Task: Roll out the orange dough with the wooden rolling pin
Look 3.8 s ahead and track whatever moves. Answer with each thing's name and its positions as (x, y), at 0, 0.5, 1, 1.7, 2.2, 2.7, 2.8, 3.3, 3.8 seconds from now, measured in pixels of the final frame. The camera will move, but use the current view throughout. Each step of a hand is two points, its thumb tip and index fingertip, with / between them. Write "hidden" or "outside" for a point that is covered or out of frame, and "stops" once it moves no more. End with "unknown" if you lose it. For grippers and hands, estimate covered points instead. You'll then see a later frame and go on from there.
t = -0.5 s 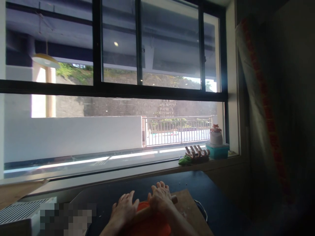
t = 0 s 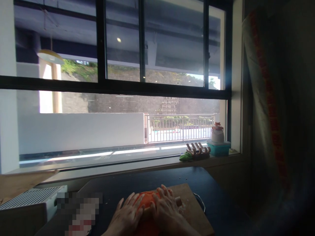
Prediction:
wooden rolling pin: (149, 212) (148, 205) (147, 204) (149, 210) (148, 204) (148, 203) (149, 203) (148, 210) (148, 203)
left hand: (140, 209)/(143, 197) (139, 198)/(142, 192) (140, 197)/(141, 191) (140, 205)/(141, 194) (138, 195)/(140, 192) (139, 197)/(140, 193) (139, 195)/(140, 191) (141, 205)/(140, 196) (138, 193)/(139, 189)
right hand: (152, 203)/(153, 195) (153, 192)/(152, 184) (152, 192)/(153, 183) (155, 199)/(153, 186) (151, 189)/(154, 180) (158, 189)/(155, 181) (158, 186)/(155, 179) (154, 195)/(155, 187) (156, 188)/(156, 181)

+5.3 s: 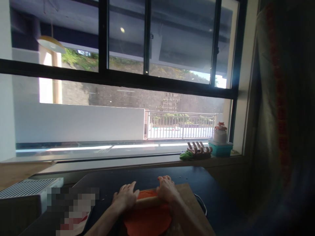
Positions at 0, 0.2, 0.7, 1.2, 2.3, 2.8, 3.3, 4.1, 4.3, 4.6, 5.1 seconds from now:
wooden rolling pin: (147, 202) (147, 202) (149, 203) (147, 209) (150, 212) (151, 199) (149, 206) (158, 196) (160, 194) (156, 206) (163, 195)
left hand: (137, 191)/(137, 185) (137, 193)/(138, 186) (137, 194)/(137, 187) (135, 203)/(138, 194) (139, 217)/(141, 200) (143, 193)/(144, 186) unknown
right hand: (160, 189)/(157, 181) (157, 191)/(156, 181) (162, 187)/(161, 179) (159, 198)/(158, 192) (163, 210)/(160, 200) (159, 187)/(159, 188) (156, 203)/(153, 202) (172, 203)/(166, 199) (171, 205)/(166, 195) (168, 215)/(162, 204) (172, 197)/(171, 193)

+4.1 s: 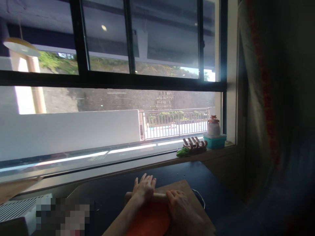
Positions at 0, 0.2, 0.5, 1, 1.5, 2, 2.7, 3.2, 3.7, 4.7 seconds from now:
wooden rolling pin: (157, 197) (158, 195) (155, 208) (162, 196) (160, 193) (156, 208) (143, 223) (145, 224) outside (139, 225)
orange dough: (150, 218) (153, 216) (148, 223) (149, 223) (147, 222) (148, 224) (150, 218) (147, 224) (146, 223) (146, 212)
left hand: (154, 183)/(156, 181) (155, 180)/(157, 178) (149, 196)/(151, 188) (159, 179)/(160, 177) (158, 183)/(160, 179) (147, 197)/(151, 193) (144, 201)/(144, 191) (146, 188)/(139, 182) (135, 205)/(135, 194) (136, 196)/(133, 189)
right hand: (171, 203)/(165, 200) (170, 205)/(165, 195) (168, 216)/(161, 206) (171, 197)/(170, 193) (169, 192)/(171, 187) (163, 218)/(162, 201) outside/(149, 217) (157, 212)/(157, 203) outside/(143, 227) (146, 231)/(151, 210)

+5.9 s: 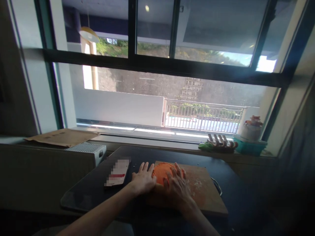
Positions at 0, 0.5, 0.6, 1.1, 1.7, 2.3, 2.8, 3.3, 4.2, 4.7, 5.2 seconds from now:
wooden rolling pin: (158, 188) (157, 190) (156, 192) (158, 188) (162, 182) (163, 188) (163, 193) (163, 182) (158, 181) (159, 176) (160, 178)
left hand: (154, 175)/(153, 165) (157, 171)/(152, 164) (156, 173)/(153, 166) (158, 171)/(156, 162) (159, 164)/(156, 158) (159, 176)/(157, 166) (159, 184)/(159, 171) (158, 166)/(155, 159) (152, 170)/(151, 164) (153, 164)/(151, 162) (155, 171)/(155, 166)
right hand: (165, 177)/(165, 174) (163, 188)/(164, 181) (161, 192)/(163, 182) (162, 187)/(164, 180) (169, 163)/(171, 159) (170, 172)/(171, 166) (170, 181)/(171, 173) (168, 164)/(171, 160) (168, 166)/(169, 163) (168, 160)/(169, 160) (167, 166)/(167, 167)

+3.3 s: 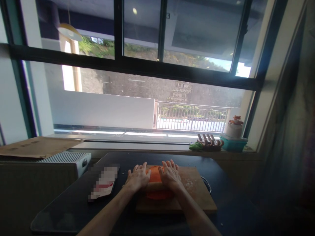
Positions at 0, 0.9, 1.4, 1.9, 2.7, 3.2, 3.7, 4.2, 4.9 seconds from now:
wooden rolling pin: (155, 186) (149, 186) (151, 180) (151, 182) (150, 181) (149, 176) (149, 175) (150, 185) (150, 181)
orange dough: (157, 182) (158, 183) (160, 183) (158, 183) (159, 184) (159, 185) (160, 185) (162, 195) (162, 195)
wooden cutting board: (175, 187) (175, 187) (175, 187) (175, 187) (175, 187) (175, 187) (175, 187) (179, 199) (179, 199)
left hand: (149, 170)/(146, 163) (143, 176)/(142, 169) (144, 169)/(142, 166) (145, 176)/(146, 171) (144, 173)/(146, 164) (143, 166)/(144, 160) (143, 167)/(143, 161) (144, 176)/(144, 170) (144, 172)/(143, 167)
right hand: (160, 167)/(162, 163) (159, 169)/(160, 166) (159, 163)/(161, 162) (158, 170)/(159, 170) (155, 168)/(158, 170) (155, 161)/(157, 165) (153, 163)/(156, 166) (156, 170)/(158, 172) (152, 171)/(156, 174)

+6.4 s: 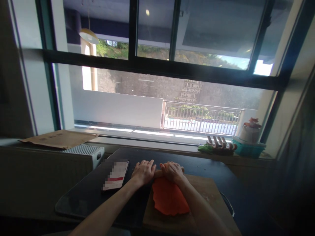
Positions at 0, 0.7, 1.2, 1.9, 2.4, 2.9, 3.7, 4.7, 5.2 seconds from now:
wooden rolling pin: (158, 173) (159, 176) (163, 170) (164, 170) (165, 169) (165, 168) (165, 168) (160, 180) (158, 181)
left hand: (155, 165)/(154, 162) (154, 173)/(154, 171) (159, 160)/(157, 160) (161, 162)/(159, 158) (163, 161)/(160, 162) (163, 159)/(160, 162) (163, 165)/(161, 160) (158, 169)/(157, 166) (153, 175)/(157, 174)
right hand: (162, 164)/(164, 171) (165, 174)/(165, 173) (167, 162)/(169, 165) (168, 165)/(171, 164) (169, 164)/(170, 168) (170, 162)/(171, 167) (169, 161)/(172, 164) (163, 187)/(167, 175) (164, 177)/(166, 171)

